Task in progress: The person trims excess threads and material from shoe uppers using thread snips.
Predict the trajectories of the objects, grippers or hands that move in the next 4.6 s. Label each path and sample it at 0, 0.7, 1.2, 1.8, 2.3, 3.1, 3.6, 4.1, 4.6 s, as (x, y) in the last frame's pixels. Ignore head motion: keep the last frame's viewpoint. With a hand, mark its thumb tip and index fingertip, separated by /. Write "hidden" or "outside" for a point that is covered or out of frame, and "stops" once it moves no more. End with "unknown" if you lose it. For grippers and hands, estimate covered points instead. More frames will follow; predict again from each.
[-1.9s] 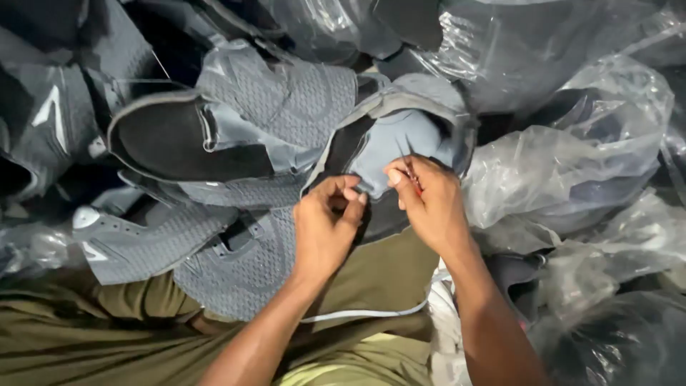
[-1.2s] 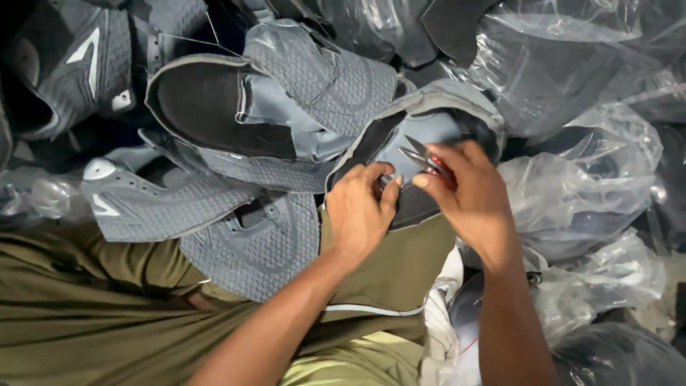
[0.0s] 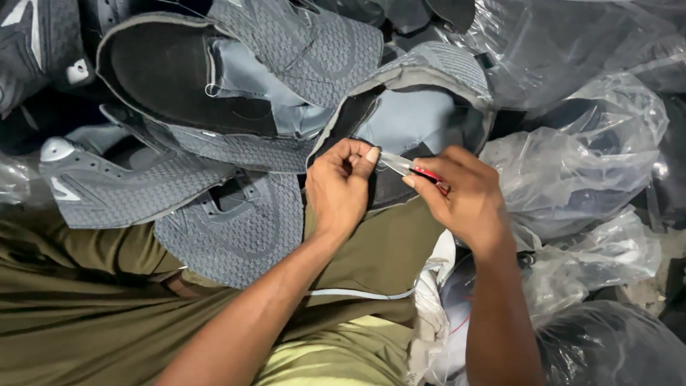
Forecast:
red-handled thread snips: (416, 170) (416, 166) (413, 168) (390, 157) (391, 154) (391, 160) (400, 160) (410, 164) (642, 248)
gray knit shoe upper: (405, 129) (403, 123) (404, 122) (406, 118) (403, 115) (404, 120) (403, 120) (409, 121) (406, 156)
left hand: (373, 152)/(369, 158) (354, 149)/(355, 155) (354, 153)/(352, 130) (354, 158)/(358, 137) (351, 158)/(356, 137) (346, 161)/(354, 150) (272, 139)/(272, 127) (339, 144)/(326, 138) (400, 244)/(411, 205)
right hand: (407, 180)/(419, 166) (405, 171)/(416, 158) (398, 176)/(414, 158) (385, 166)/(397, 150) (382, 160)/(393, 146) (382, 162)/(393, 150) (385, 169)/(399, 150) (394, 171)/(408, 152) (671, 254)/(613, 211)

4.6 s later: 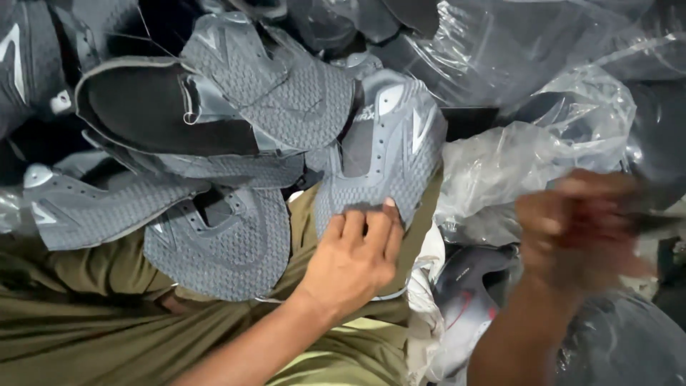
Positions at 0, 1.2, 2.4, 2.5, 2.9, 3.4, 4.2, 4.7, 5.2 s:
red-handled thread snips: (600, 223) (414, 188) (424, 219) (423, 221) (416, 221) (415, 216) (438, 207) (421, 171) (426, 198)
gray knit shoe upper: (377, 155) (375, 160) (413, 177) (414, 177) (409, 177) (407, 176) (403, 185) (400, 192) (398, 181)
left hand: (379, 241)/(386, 202) (385, 259)/(393, 221) (387, 200)/(382, 194) (381, 203)/(381, 195) (388, 203)/(383, 203) (383, 209)/(379, 207) (372, 208)/(342, 160) (390, 228)/(349, 165) (371, 200)/(376, 167)
right hand: (625, 226)/(572, 191) (397, 204)/(416, 185) (409, 231)/(430, 217) (408, 232)/(428, 222) (406, 228)/(422, 228) (406, 222)/(417, 225) (414, 210)/(435, 211) (397, 177)/(416, 181) (402, 204)/(406, 198)

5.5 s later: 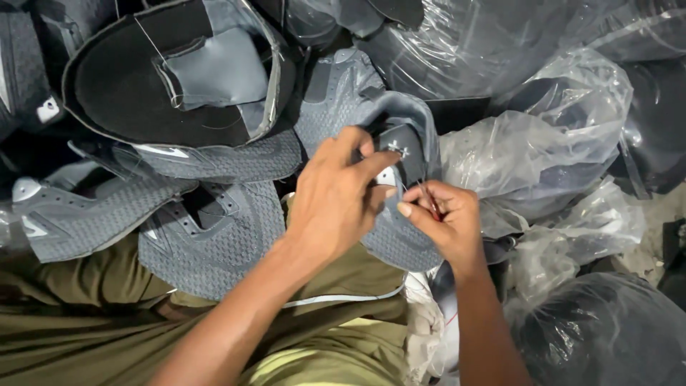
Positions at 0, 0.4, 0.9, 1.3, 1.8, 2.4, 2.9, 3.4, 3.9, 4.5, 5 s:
red-handled thread snips: (428, 198) (436, 201) (419, 211) (417, 203) (439, 218) (450, 196) (456, 193) (433, 220) (380, 231) (431, 248) (424, 250)
gray knit shoe upper: (397, 180) (403, 181) (398, 183) (397, 180) (388, 179) (395, 178) (401, 178) (393, 177) (395, 165) (400, 168) (402, 165)
left hand: (385, 196)/(395, 161) (385, 198)/(397, 188) (389, 186)/(392, 183) (395, 187)/(396, 182) (290, 137)/(286, 133) (360, 240)/(345, 213) (336, 223)/(330, 208) (338, 228)/(337, 225) (339, 233)/(344, 229) (370, 255)/(366, 237) (363, 259)/(368, 255)
right hand: (404, 207)/(407, 203) (410, 212)/(414, 210) (421, 223)/(413, 213) (406, 213)/(423, 203) (417, 222)/(432, 218) (408, 203)/(435, 199) (414, 199)/(441, 194) (405, 229)/(427, 217) (367, 237)/(390, 234) (413, 263)/(434, 239) (409, 263)/(431, 247)

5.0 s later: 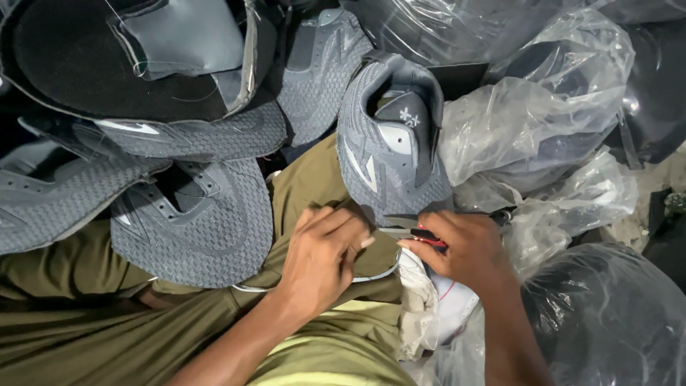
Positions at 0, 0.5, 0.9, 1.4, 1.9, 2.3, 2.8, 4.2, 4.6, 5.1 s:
red-handled thread snips: (418, 233) (448, 202) (464, 185) (458, 184) (466, 176) (471, 179) (465, 202) (487, 244) (413, 275) (459, 172)
gray knit shoe upper: (394, 145) (391, 153) (392, 160) (397, 160) (402, 168) (412, 173) (404, 156) (421, 113) (370, 131) (375, 156)
left hand: (355, 244)/(360, 239) (222, 195)/(174, 153) (377, 224)/(372, 223) (385, 208)/(375, 219) (378, 193)/(382, 182) (393, 222)/(398, 199) (393, 223)/(392, 190) (395, 227)/(394, 175) (312, 142)/(321, 134) (282, 144)/(314, 158)
right hand: (403, 247)/(425, 229) (437, 216)/(437, 199) (466, 190)/(450, 187) (416, 196)/(444, 178) (423, 200)/(447, 182) (433, 195)/(449, 174) (432, 210)/(442, 194) (483, 232)/(463, 208) (407, 261)/(396, 242) (441, 184)/(448, 187)

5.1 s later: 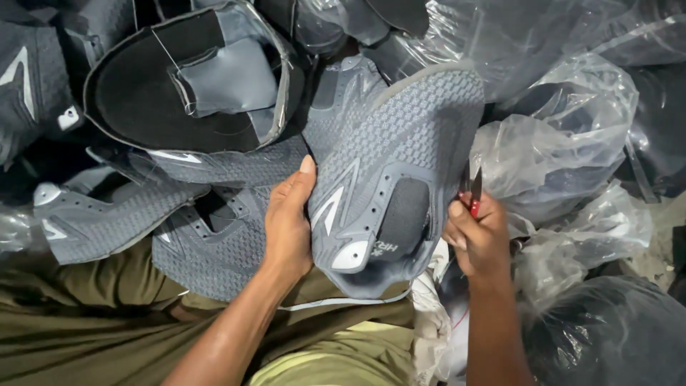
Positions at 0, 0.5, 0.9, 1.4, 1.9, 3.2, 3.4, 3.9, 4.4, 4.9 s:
red-handled thread snips: (472, 193) (476, 206) (474, 206) (475, 206) (449, 260) (454, 209) (496, 206) (463, 233) (429, 187) (393, 111)
gray knit shoe upper: (391, 177) (399, 187) (394, 184) (384, 190) (374, 201) (380, 194) (387, 194) (363, 189) (344, 187) (39, 253)
left hand: (306, 165)/(335, 177) (388, 224)/(389, 199) (376, 212)/(371, 202) (189, 169)/(167, 168) (311, 194)/(340, 190) (372, 263)/(369, 202) (368, 255)/(365, 227) (359, 252)/(347, 192) (313, 204)/(312, 202) outside
right hand: (454, 205)/(461, 208) (448, 220)/(458, 222) (445, 219)/(451, 221) (444, 218)/(451, 216) (438, 249)/(426, 249) (425, 201)/(428, 194) (450, 201)/(461, 182) (425, 229)/(427, 216) (398, 190)/(409, 174) (380, 115)/(359, 117)

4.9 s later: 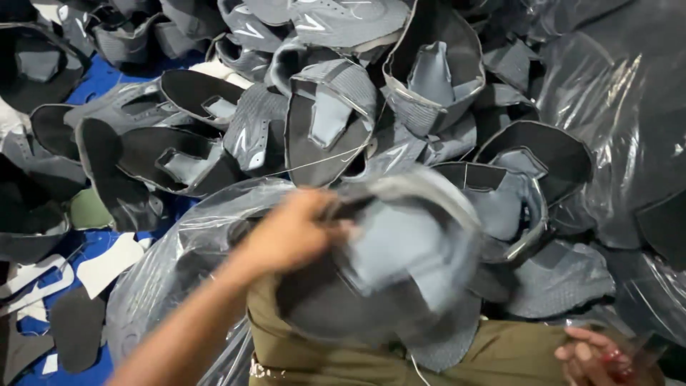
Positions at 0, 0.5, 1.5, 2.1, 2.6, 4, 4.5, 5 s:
red-handled thread snips: (620, 359) (598, 378) (589, 273) outside outside (584, 340) (587, 344) (582, 348)
gray knit shoe upper: (488, 209) (488, 209) (499, 241) outside outside (558, 359) (565, 365) (564, 367)
left hand: (340, 224)/(326, 222) (286, 138)/(287, 122) (504, 206)/(491, 201) outside outside/(526, 378) (535, 360)/(564, 320) (536, 359)/(559, 323) (537, 336)/(543, 302)
right hand: (600, 351)/(572, 333) (564, 372)/(559, 353) (545, 275)/(564, 254) outside outside (572, 349)/(602, 346) (577, 349)/(607, 345) (571, 354)/(597, 358)

